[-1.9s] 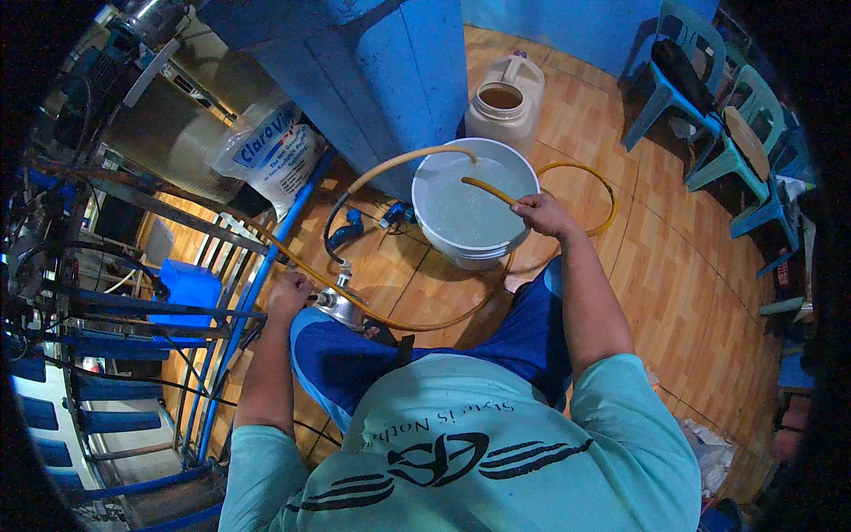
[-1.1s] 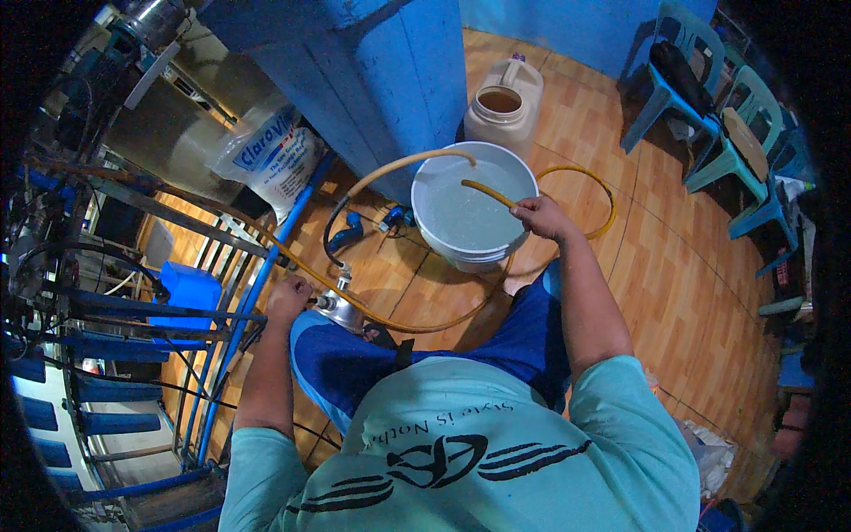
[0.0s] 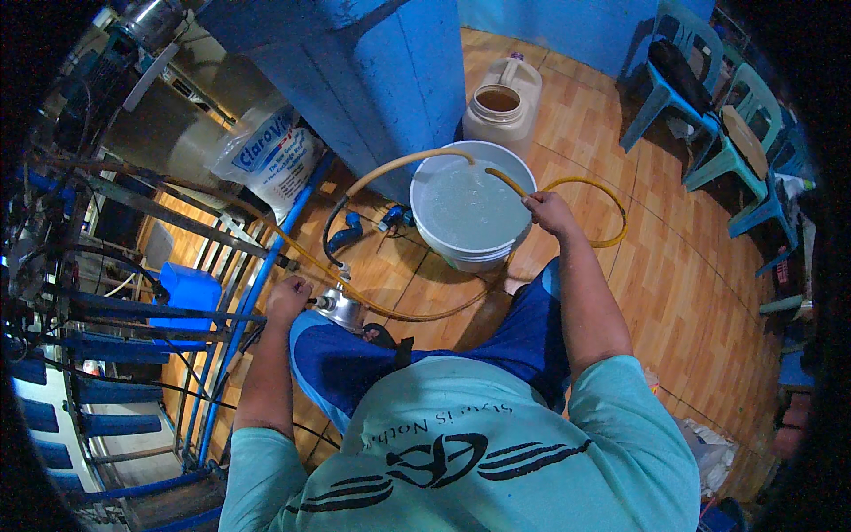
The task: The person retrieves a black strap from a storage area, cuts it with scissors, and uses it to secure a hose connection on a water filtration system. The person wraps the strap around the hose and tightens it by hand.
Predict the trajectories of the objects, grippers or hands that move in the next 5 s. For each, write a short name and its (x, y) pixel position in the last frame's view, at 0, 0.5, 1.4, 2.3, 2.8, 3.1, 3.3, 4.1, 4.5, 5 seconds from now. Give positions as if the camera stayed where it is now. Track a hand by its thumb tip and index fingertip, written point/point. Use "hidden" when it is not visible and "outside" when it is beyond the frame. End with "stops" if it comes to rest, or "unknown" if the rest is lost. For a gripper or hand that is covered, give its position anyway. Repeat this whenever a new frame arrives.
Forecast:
yellow hose: (527, 197) (526, 197) (515, 204) (514, 203) (513, 207) (512, 207) (513, 207) (525, 199) (524, 199) (528, 211)
left hand: (309, 286)/(301, 283) (309, 286)/(302, 283) (311, 285)/(305, 281) (309, 286)/(302, 284) (310, 285)/(302, 283) (310, 285)/(302, 282) (311, 284)/(303, 283) (309, 286)/(302, 283) (314, 286)/(306, 279) (379, 202)/(368, 168)
right hand: (524, 198)/(527, 205) (522, 199)/(525, 205) (512, 208)/(515, 213) (512, 208)/(515, 215) (510, 212)/(514, 219) (509, 212)/(513, 219) (510, 212)/(513, 218) (523, 199)/(526, 205) (523, 201)/(525, 207) (525, 212)/(527, 221)

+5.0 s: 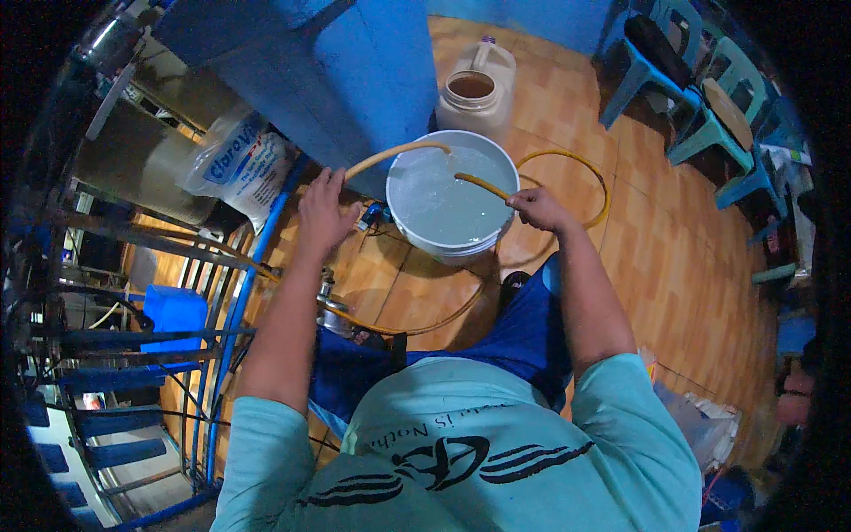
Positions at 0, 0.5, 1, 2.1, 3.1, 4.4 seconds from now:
beige hose with black end: (368, 161) (389, 178) (404, 174) (390, 161) (360, 167) (360, 167)
left hand: (355, 204)/(340, 170) (392, 189)/(387, 175) (411, 185)/(406, 180) (396, 169)/(386, 151) (309, 277)/(302, 275) (330, 222)/(316, 199)

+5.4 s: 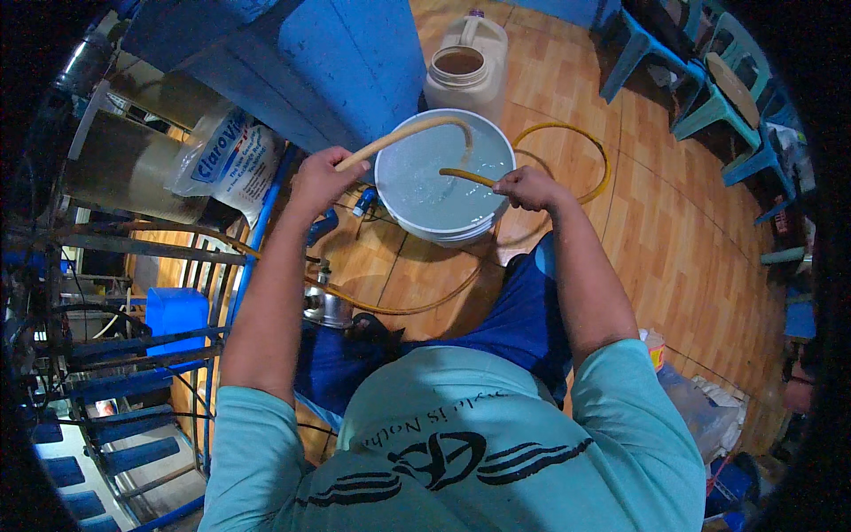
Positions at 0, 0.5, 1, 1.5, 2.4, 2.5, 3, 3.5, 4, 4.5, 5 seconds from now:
yellow hose: (496, 185) (498, 183) (499, 181) (497, 173) (494, 173) (494, 173) (493, 172) (493, 174) (484, 205) (517, 206) (558, 199)
beige hose with black end: (368, 150) (370, 149) (347, 150) (343, 161) stops
left hand: (363, 167)/(351, 171) (367, 165)/(356, 170) (334, 198)/(328, 188) (313, 280)/(309, 280) (313, 280)/(309, 280) (313, 280)/(309, 281) (312, 281)/(308, 280) (312, 282)/(308, 278) (471, 214)/(473, 185) (462, 184)/(457, 160) (220, 307)/(213, 299)
right hand: (494, 189)/(503, 197) (496, 186)/(503, 194) (496, 185)/(503, 193) (496, 177)/(500, 184) (493, 176)/(496, 183) (493, 177)/(496, 183) (492, 177)/(496, 183) (492, 179)/(495, 183) (483, 212)/(484, 197) (560, 223)/(565, 211) (591, 223)/(596, 215)

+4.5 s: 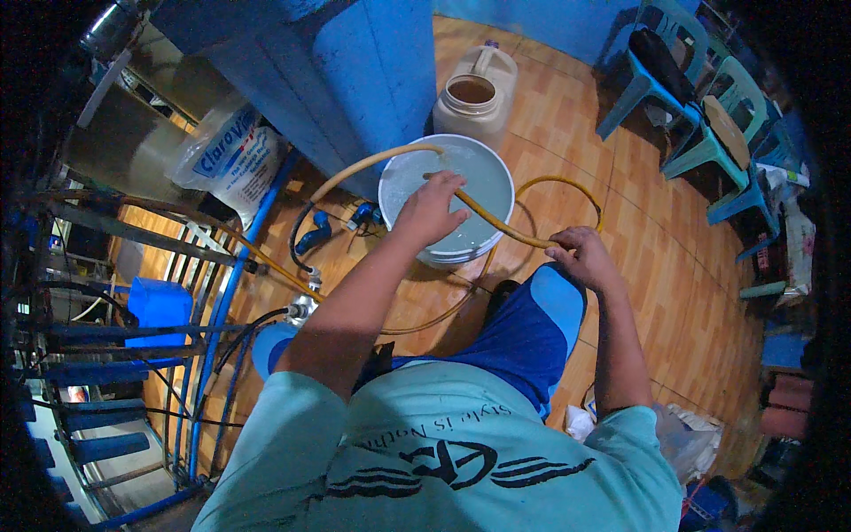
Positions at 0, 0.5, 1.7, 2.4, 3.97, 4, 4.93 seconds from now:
yellow hose: (512, 233) (556, 225) (566, 198) (564, 210) (562, 210) (562, 210) (553, 113)
left hand: (462, 208)/(460, 185) (211, 307)/(205, 297) unknown
right hand: (551, 251)/(556, 241) (578, 253)/(584, 245) (585, 237)/(589, 230) (570, 233)/(577, 231) (571, 233)/(578, 233) (571, 234)/(579, 233) (542, 106)/(552, 107)

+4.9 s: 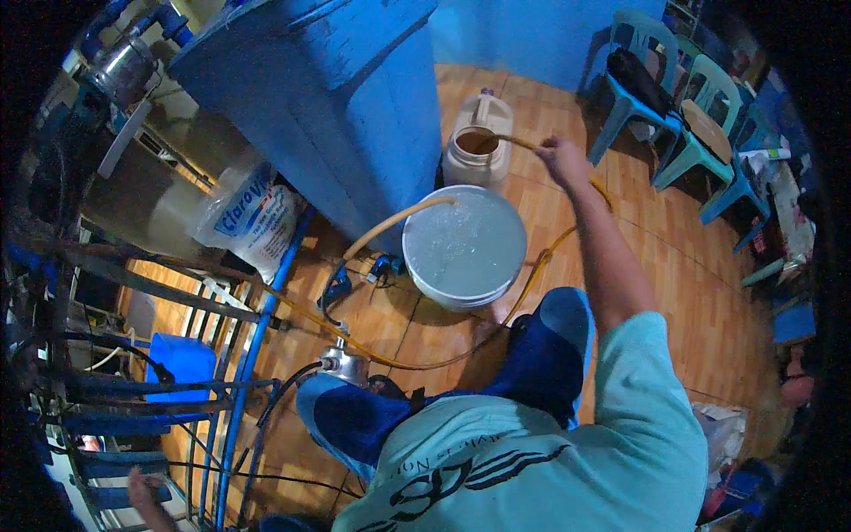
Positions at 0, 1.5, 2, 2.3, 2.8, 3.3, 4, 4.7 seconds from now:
yellow hose: (539, 149) (509, 203) (509, 203) (509, 203) hidden hidden hidden hidden
left hand: (139, 476)/(137, 467) (346, 50)/(342, 19) (277, 112)/(275, 92) (378, 88)/(368, 76) (582, 81)/(571, 83) (762, 218)/(753, 214) (766, 223)/(760, 217) unknown
right hand: (533, 150)/(541, 148) (611, 326)/(613, 329) outside outside (661, 525)/(654, 530) (699, 475)/(690, 472) (779, 428)/(771, 432) (769, 437)/(764, 437)

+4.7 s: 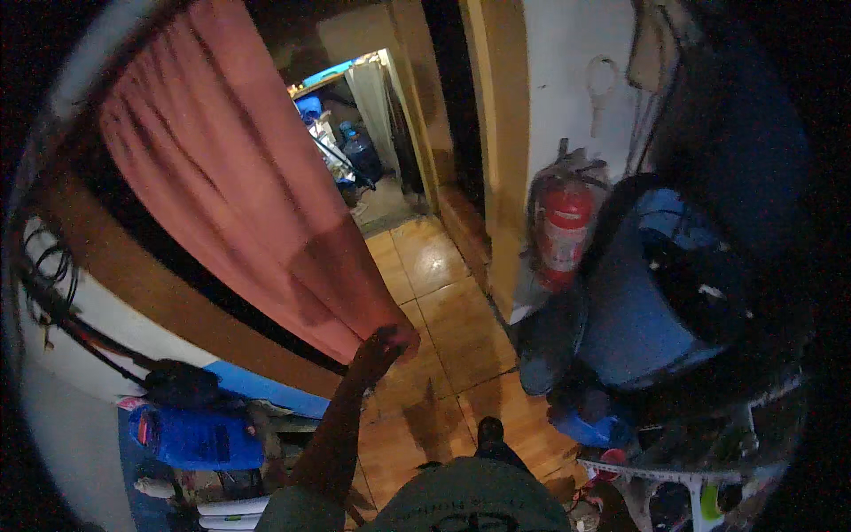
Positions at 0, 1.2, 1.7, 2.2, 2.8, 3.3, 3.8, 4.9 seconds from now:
pink curtain: (253, 193) (350, 235) (359, 226) hidden hidden hidden hidden hidden
left hand: (398, 348)/(393, 332) (345, 238)/(342, 245) (363, 226)/(357, 233) (386, 204)/(377, 204) (369, 173)/(363, 175) (324, 90)/(314, 86) (306, 72)/(302, 73) (301, 78)/(299, 72)
right hand: (582, 477)/(580, 477) (459, 216)/(463, 222) (451, 206)/(453, 206) (423, 154)/(424, 154) (382, 157)/(386, 160) (353, 128)/(355, 133) (334, 104)/(334, 107) (311, 61)/(311, 59)

